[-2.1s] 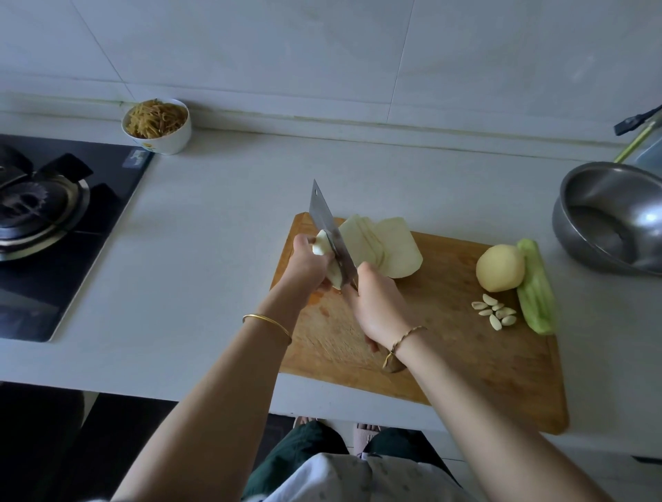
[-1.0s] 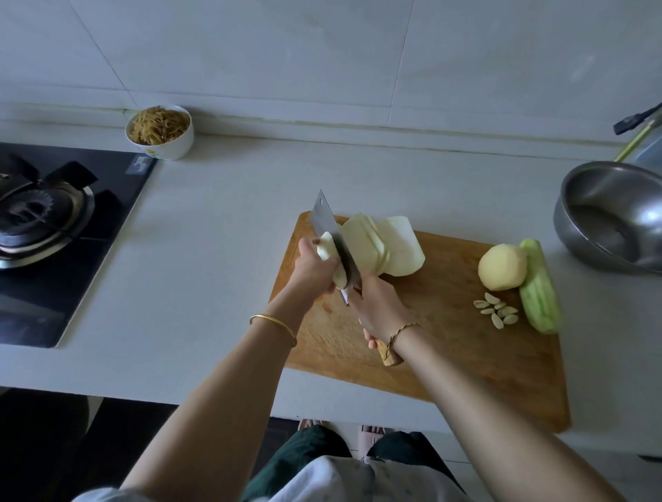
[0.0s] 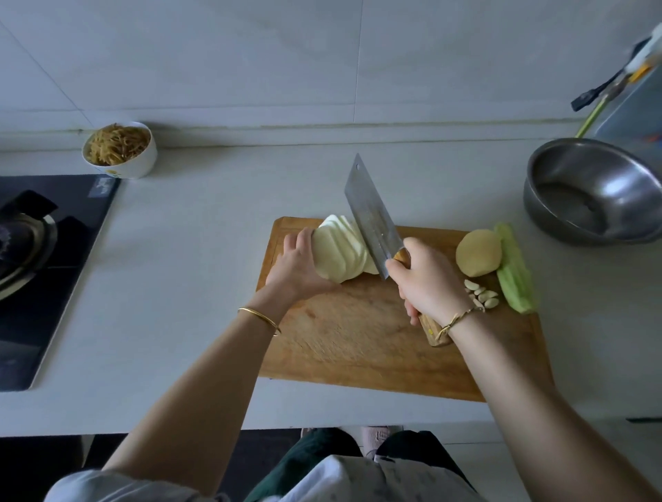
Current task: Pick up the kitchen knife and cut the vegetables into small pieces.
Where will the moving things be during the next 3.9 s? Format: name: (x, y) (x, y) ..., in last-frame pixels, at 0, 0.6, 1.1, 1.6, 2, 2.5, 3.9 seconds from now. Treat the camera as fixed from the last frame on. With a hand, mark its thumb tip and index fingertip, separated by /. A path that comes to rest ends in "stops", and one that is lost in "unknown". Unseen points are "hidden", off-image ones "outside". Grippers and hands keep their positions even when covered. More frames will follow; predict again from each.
cleaver with wooden handle: (383, 236) (370, 240) (355, 257) (360, 255) (354, 263) (352, 261) (350, 257)
stack of pale peeled eggplant slices: (338, 250) (338, 248) (323, 253) (322, 273) (313, 273) (323, 271) (309, 263)
left hand: (341, 286)/(313, 227) (353, 287)/(321, 216) (343, 290)/(306, 223) (326, 307)/(316, 233) (298, 259)/(272, 267) (331, 261)/(287, 253) (327, 298)/(281, 242)
right hand: (393, 257)/(399, 265) (384, 267)/(386, 265) (364, 279)/(378, 283) (375, 275)/(382, 282) (366, 282)/(370, 284) (365, 284)/(374, 290) (366, 278)/(377, 286)

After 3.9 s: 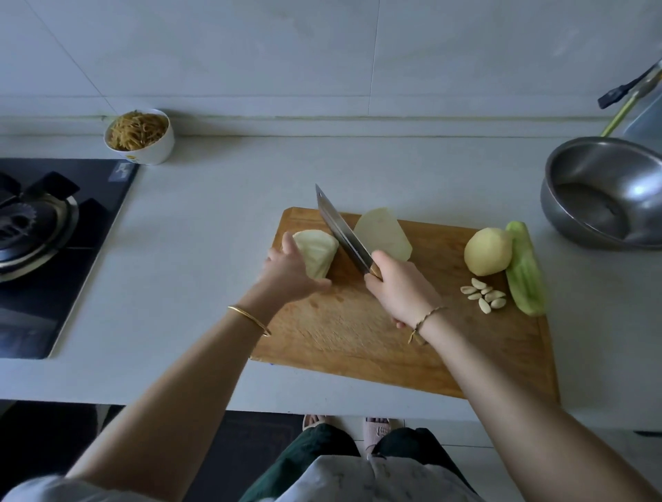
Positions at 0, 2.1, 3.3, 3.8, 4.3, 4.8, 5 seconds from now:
cleaver with wooden handle: (355, 248) (350, 238) (335, 237) (337, 240) (355, 233) (340, 234) (340, 244)
left hand: (331, 289)/(288, 231) (310, 232)/(295, 225) (330, 255)/(318, 221) (328, 257)/(317, 224) (325, 250)/(313, 220) stops
right hand: (369, 270)/(380, 278) (358, 263)/(367, 273) (341, 259)/(341, 262) (341, 273)/(339, 262) (359, 258)/(370, 265) (340, 248)/(343, 254) (340, 257)/(344, 264)

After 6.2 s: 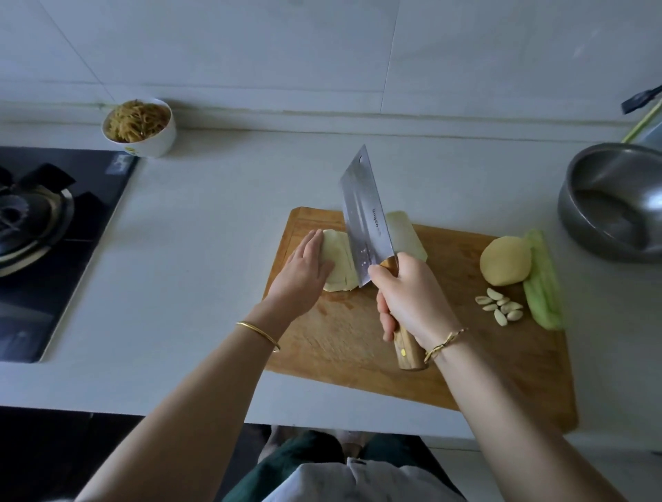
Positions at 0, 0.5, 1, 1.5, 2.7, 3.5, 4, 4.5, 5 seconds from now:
cleaver with wooden handle: (373, 237) (362, 248) (345, 242) (337, 256) (332, 240) (329, 248) (334, 253) (382, 228) (381, 244)
left hand: (331, 256)/(318, 227) (328, 253)/(317, 226) (327, 255)/(319, 224) (324, 256)/(318, 223) (320, 248)/(313, 238) (319, 244)/(312, 232) (362, 196)/(359, 195) (321, 201)/(323, 189) (340, 241)/(323, 212)
right hand: (372, 263)/(379, 279) (366, 267)/(369, 278) (348, 265)/(351, 277) (336, 281)/(341, 292) (334, 264)/(338, 272) (327, 273)/(331, 282) (330, 264)/(341, 270) (376, 264)/(389, 275) (380, 278)/(388, 283)

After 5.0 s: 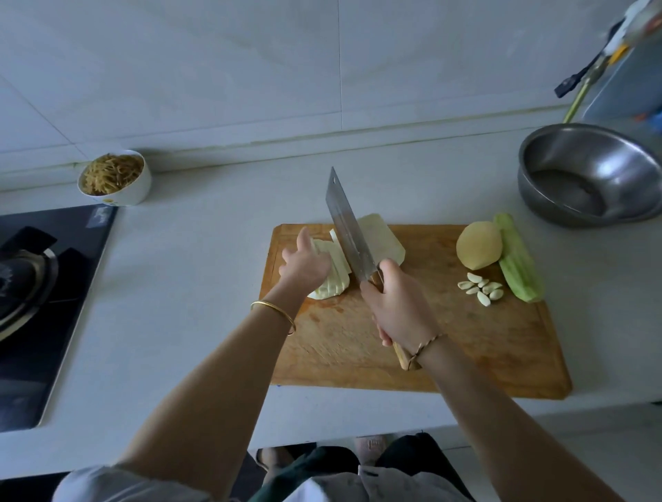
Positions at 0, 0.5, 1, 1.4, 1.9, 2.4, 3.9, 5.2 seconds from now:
cleaver with wooden handle: (359, 248) (353, 251) (369, 272) (378, 267) (380, 261) (372, 261) (367, 253) (374, 246)
stack of pale peeled eggplant slices: (328, 269) (324, 259) (328, 262) (340, 264) (340, 255) (337, 258) (332, 260) (318, 256)
left hand: (322, 253)/(302, 229) (359, 278)/(302, 234) (356, 256)/(303, 238) (343, 259)/(311, 227) (355, 266)/(315, 238) (358, 266)/(315, 239) (337, 291)/(327, 245) (365, 258)/(338, 236)
right hand: (363, 280)/(372, 284) (364, 273)/(370, 276) (371, 294)/(375, 296) (384, 292)/(392, 294) (392, 284)/(393, 283) (382, 284)/(385, 283) (382, 282)/(387, 279) (381, 272)/(388, 274)

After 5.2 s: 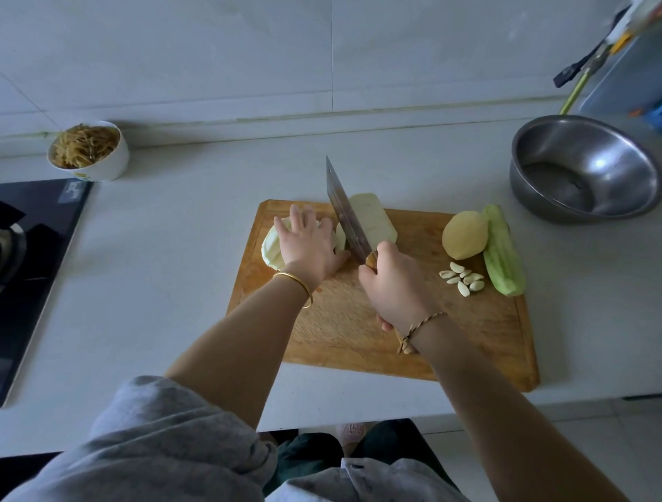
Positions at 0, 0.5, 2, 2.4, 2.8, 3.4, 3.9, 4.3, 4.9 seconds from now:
cleaver with wooden handle: (357, 234) (355, 233) (362, 224) (351, 229) (344, 228) (332, 216) (335, 218) (331, 225) (339, 220)
left hand: (349, 246)/(322, 222) (335, 255)/(334, 235) (348, 247)/(335, 237) (337, 257)/(327, 243) (332, 264)/(313, 216) (326, 280)/(305, 214) (327, 272)/(284, 212) (327, 264)/(289, 212) (339, 264)/(303, 208)
right hand: (362, 261)/(370, 263) (362, 259)/(370, 263) (369, 250)/(379, 257) (361, 254)/(372, 260) (355, 251)/(362, 256) (350, 231)/(349, 232) (352, 234)/(353, 234) (354, 243)/(356, 243) (358, 241)/(358, 241)

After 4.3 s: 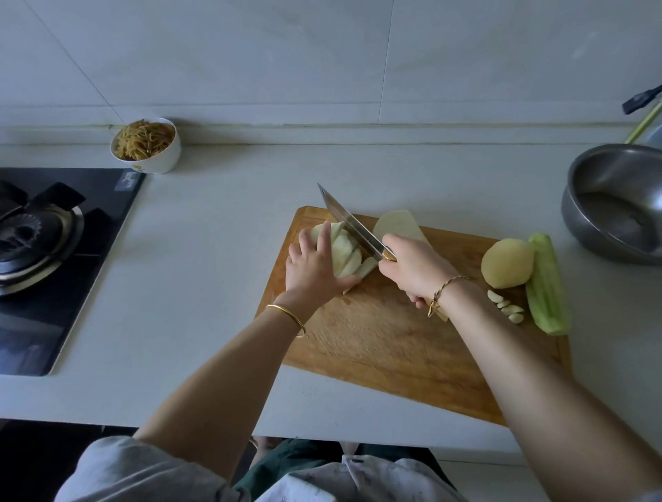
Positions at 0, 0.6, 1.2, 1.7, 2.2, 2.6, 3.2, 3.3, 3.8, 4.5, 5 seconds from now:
cleaver with wooden handle: (368, 240) (377, 236) (373, 242) (362, 247) (369, 247) (374, 247) (364, 249) (362, 249) (366, 229) (350, 231) (355, 238)
left hand: (359, 277)/(326, 221) (370, 278)/(341, 218) (338, 284)/(342, 222) (302, 246)/(281, 234) (325, 236)/(284, 226) (366, 279)/(333, 221) (352, 280)/(316, 214) (349, 280)/(316, 218) (353, 272)/(317, 214) (351, 265)/(319, 218) (350, 261)/(319, 218)
right hand: (390, 261)/(392, 261) (395, 259)/(395, 259) (386, 262)/(388, 264) (376, 272)/(380, 278) (382, 270)/(385, 271) (384, 269)/(387, 271) (379, 274)/(386, 280) (377, 275)/(384, 280) (377, 250)/(385, 257) (364, 245)/(363, 247) (369, 247)/(363, 236)

